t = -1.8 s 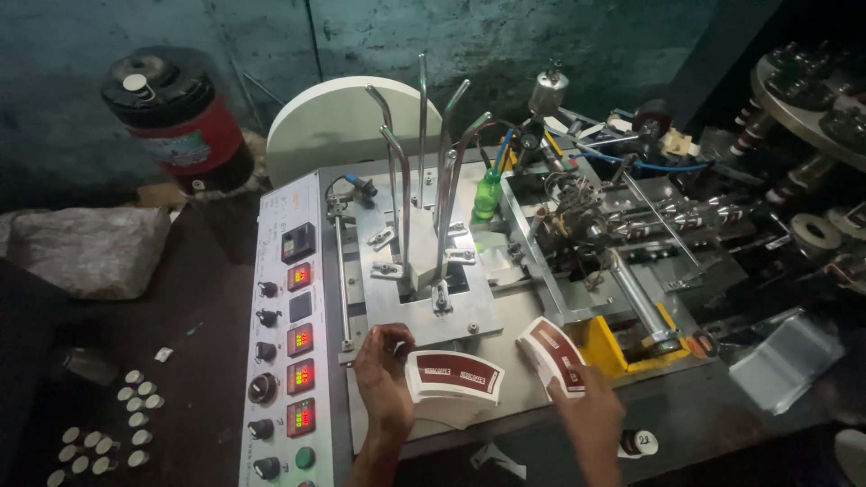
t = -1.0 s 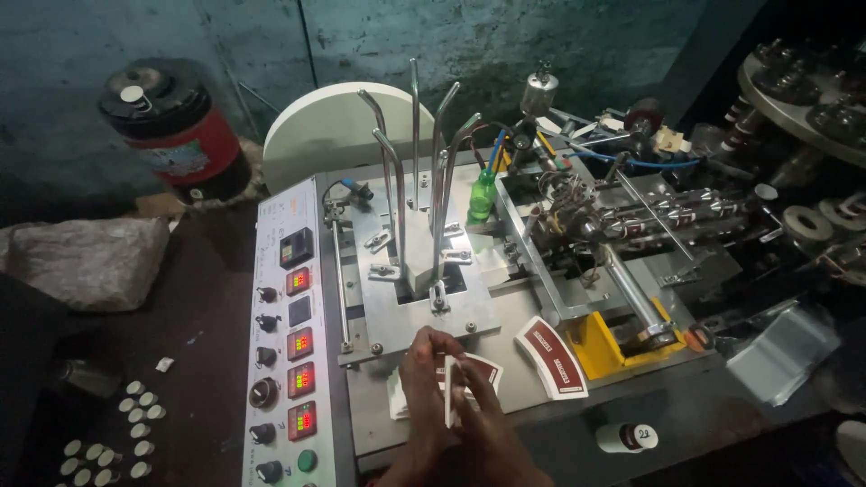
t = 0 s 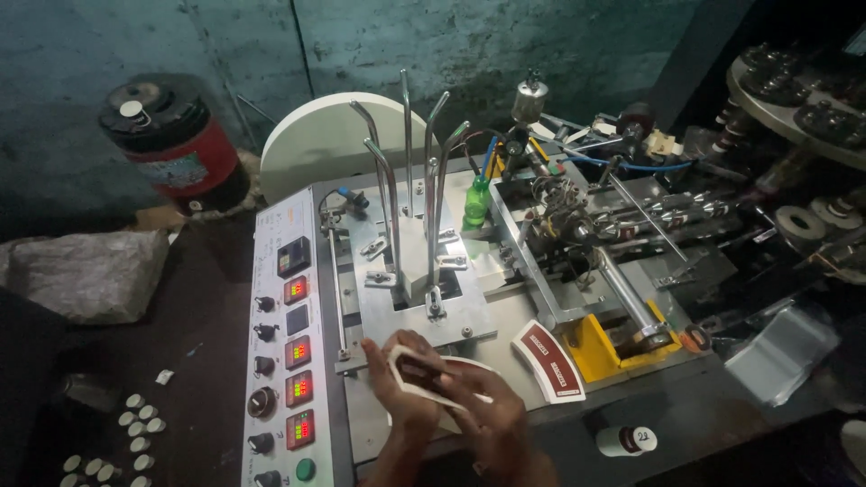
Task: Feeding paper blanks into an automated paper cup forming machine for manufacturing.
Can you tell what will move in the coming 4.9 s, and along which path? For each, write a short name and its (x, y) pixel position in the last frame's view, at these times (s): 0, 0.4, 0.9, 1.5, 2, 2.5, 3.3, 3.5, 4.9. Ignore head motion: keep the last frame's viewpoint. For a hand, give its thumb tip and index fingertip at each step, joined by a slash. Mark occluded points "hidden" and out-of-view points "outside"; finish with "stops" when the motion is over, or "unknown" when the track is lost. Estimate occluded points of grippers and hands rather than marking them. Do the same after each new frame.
thin bunch of maroon paper cup blanks: (430, 377) (440, 377) (448, 373) (448, 373) (448, 373) hidden hidden hidden hidden
thin bunch of maroon paper cup blanks: (549, 360) (549, 360) (543, 350) (552, 342) (431, 383) (413, 382) (427, 362) stops
thin bunch of maroon paper cup blanks: hidden hidden hidden hidden (541, 352) (541, 352) (541, 352) (539, 349) (438, 384)
left hand: (362, 344)/(414, 362) (329, 343)/(365, 326) (359, 338)/(393, 342) (397, 335)/(422, 347) (416, 338)/(445, 347) (350, 352)/(415, 360) (337, 335)/(364, 323) (339, 334)/(365, 326) (364, 360)/(435, 363)
right hand: (455, 397)/(449, 378) (460, 404)/(457, 382) (540, 382)/(553, 370) (553, 376)/(573, 356) (449, 417)/(446, 379) (440, 402)/(439, 378) (500, 393)/(504, 361) (536, 381)/(550, 362) (451, 414)/(437, 384)

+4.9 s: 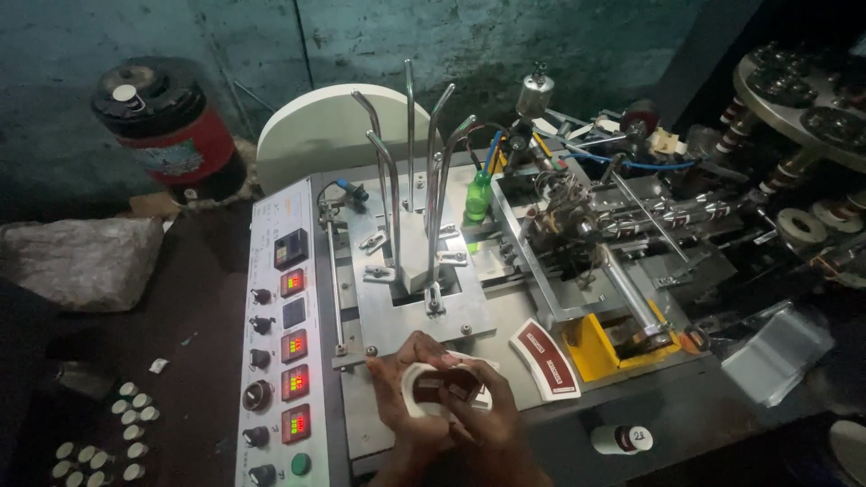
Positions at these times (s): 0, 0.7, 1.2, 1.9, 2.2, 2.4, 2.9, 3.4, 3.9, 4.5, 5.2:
thin bunch of maroon paper cup blanks: (442, 387) (454, 363) (459, 362) (456, 364) (456, 364) (456, 364) hidden hidden hidden hidden hidden
thin bunch of maroon paper cup blanks: (545, 360) (545, 360) (545, 360) (544, 351) (547, 353) (555, 345) (462, 383) (439, 385) (442, 355) (456, 362) (456, 362)
left hand: (366, 359)/(438, 365) (397, 338)/(443, 328) (362, 339)/(385, 311) (358, 334)/(381, 330) (373, 333)/(394, 335) (383, 334)/(405, 337) (454, 320)/(464, 343) (372, 358)/(442, 359) (371, 325)/(407, 315) (344, 329)/(369, 327) (385, 324)/(402, 338)
right hand: (451, 416)/(438, 385) (464, 396)/(477, 351) (471, 389)/(470, 358) (538, 384)/(550, 373) (546, 382)/(560, 368) (554, 377)/(571, 362) (463, 406)/(476, 363) (448, 398)/(445, 374) (458, 386)/(454, 350) (534, 377)/(545, 360) (552, 377)/(572, 357)

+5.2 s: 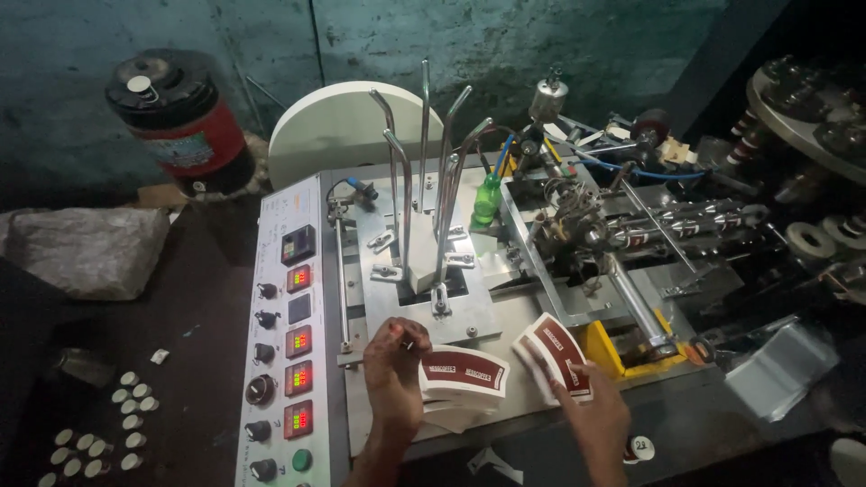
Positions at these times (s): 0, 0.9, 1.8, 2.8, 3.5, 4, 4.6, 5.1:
thin bunch of maroon paper cup blanks: (562, 354) (475, 398) (447, 366) (462, 361) hidden hidden hidden hidden
thin bunch of maroon paper cup blanks: hidden (545, 369) (545, 369) (537, 366) (477, 399) (448, 391) (474, 330) hidden
left hand: (392, 329)/(409, 343) (452, 359)/(482, 363) (383, 325)/(425, 347) (386, 322)/(410, 331) (478, 353)/(481, 362) (376, 353)/(445, 371) (384, 313)/(417, 309) (450, 401)/(441, 360)
right hand: (557, 387)/(578, 368) (465, 419)/(479, 387) (469, 388)/(466, 364) (538, 399)/(555, 372) (469, 421)/(483, 399) (463, 415)/(471, 391) (486, 374)/(484, 341) (481, 382)/(480, 351)

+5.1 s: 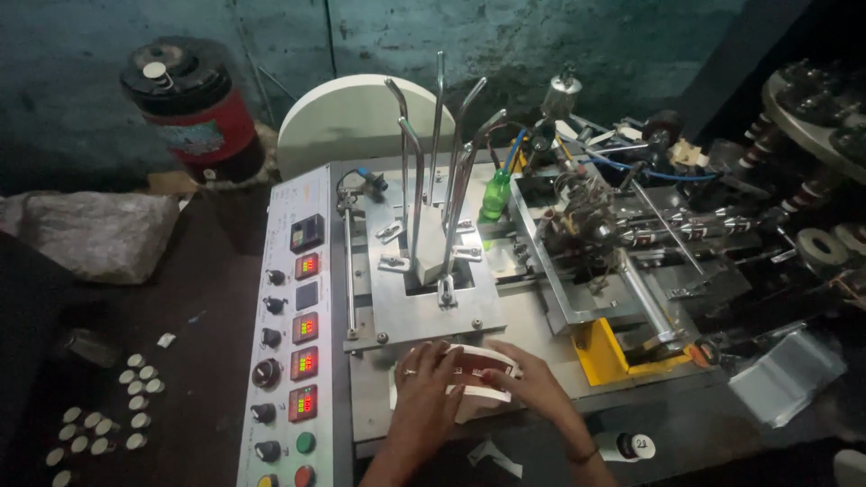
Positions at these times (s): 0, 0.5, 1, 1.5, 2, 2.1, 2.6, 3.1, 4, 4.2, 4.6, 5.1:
thick stack of paper cup blanks: (463, 375) (447, 382) (453, 388) (502, 409) (609, 405) (604, 396) (546, 375) (553, 361) (549, 355) (538, 360) (545, 359) (547, 372)
short stack of maroon paper cup blanks: hidden hidden hidden (415, 386) (407, 376) (407, 373) (425, 372) stops
left hand: (460, 390)/(452, 349) (409, 386)/(385, 363) (447, 399)/(400, 360) (511, 429)/(480, 372) (454, 404)/(465, 387) (464, 405)/(475, 378) (533, 382)/(537, 346) (538, 386)/(538, 344) (548, 372)/(530, 333) (542, 372)/(526, 336) (544, 378)/(523, 339) (544, 401)/(532, 339)
right hand: (491, 374)/(490, 343) (474, 385)/(472, 358) (474, 403)/(470, 365) (507, 448)/(504, 389) (609, 429)/(609, 412) (604, 417)/(607, 402) (564, 396)/(559, 350) (565, 385)/(566, 321) (595, 329)/(614, 285) (573, 339)/(592, 296) (657, 346)/(672, 301) (558, 395)/(551, 339)

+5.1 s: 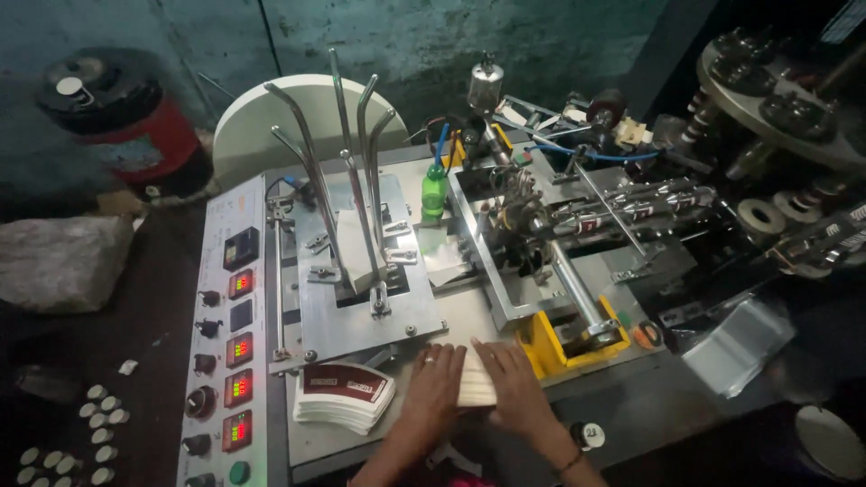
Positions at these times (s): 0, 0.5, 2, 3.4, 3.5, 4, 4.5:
thick stack of paper cup blanks: (475, 379) (481, 369) (471, 431) (488, 427) (484, 431) (508, 443) (489, 425)
left hand: (472, 409)/(458, 346) (462, 390)/(464, 351) (469, 369)/(513, 374) (493, 442)/(500, 406) (485, 440)/(501, 384) (502, 468)/(482, 416) (466, 388)/(494, 397)
right hand: (489, 400)/(476, 344) (501, 393)/(494, 347) (521, 426)/(490, 411) (483, 462)/(486, 447) (476, 453)/(481, 438) (516, 439)/(520, 407) (533, 389)/(485, 344)

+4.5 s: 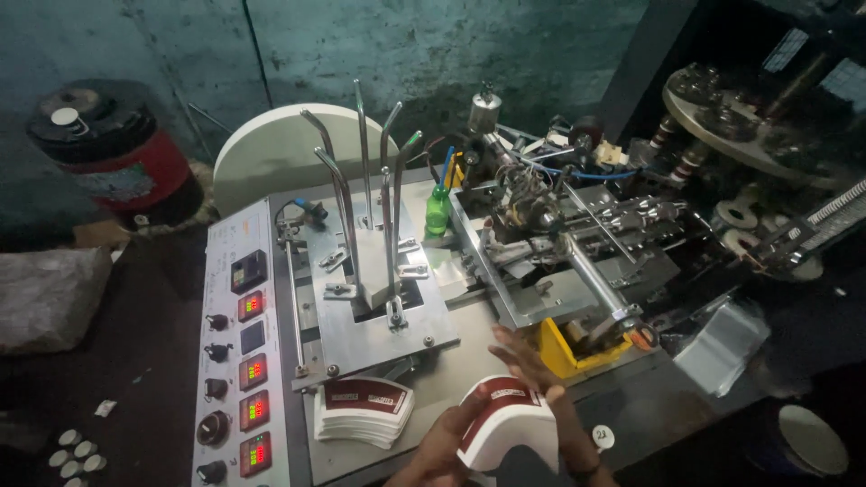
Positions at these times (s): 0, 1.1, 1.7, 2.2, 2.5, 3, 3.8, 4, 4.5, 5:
thick stack of paper cup blanks: (510, 423) (482, 386) (491, 388) (478, 377) (483, 379) (484, 379) (484, 395) (480, 393) (471, 395) (384, 185)
left hand: (486, 390)/(510, 399) (477, 407)/(443, 359) (478, 399)/(478, 356) (487, 400)/(476, 366) (471, 394)/(461, 364) (477, 393)/(463, 364) (456, 401)/(453, 371) (455, 389)/(452, 365) (443, 414)/(437, 352) (379, 273)/(385, 242)
right hand: (550, 384)/(500, 347) (501, 403)/(533, 341) (504, 406)/(492, 360) (490, 392)/(479, 339) (519, 389)/(541, 311) (606, 324)/(648, 280) (499, 417)/(497, 362) (498, 413)/(503, 363) (476, 380)/(480, 354) (415, 149)/(441, 79)

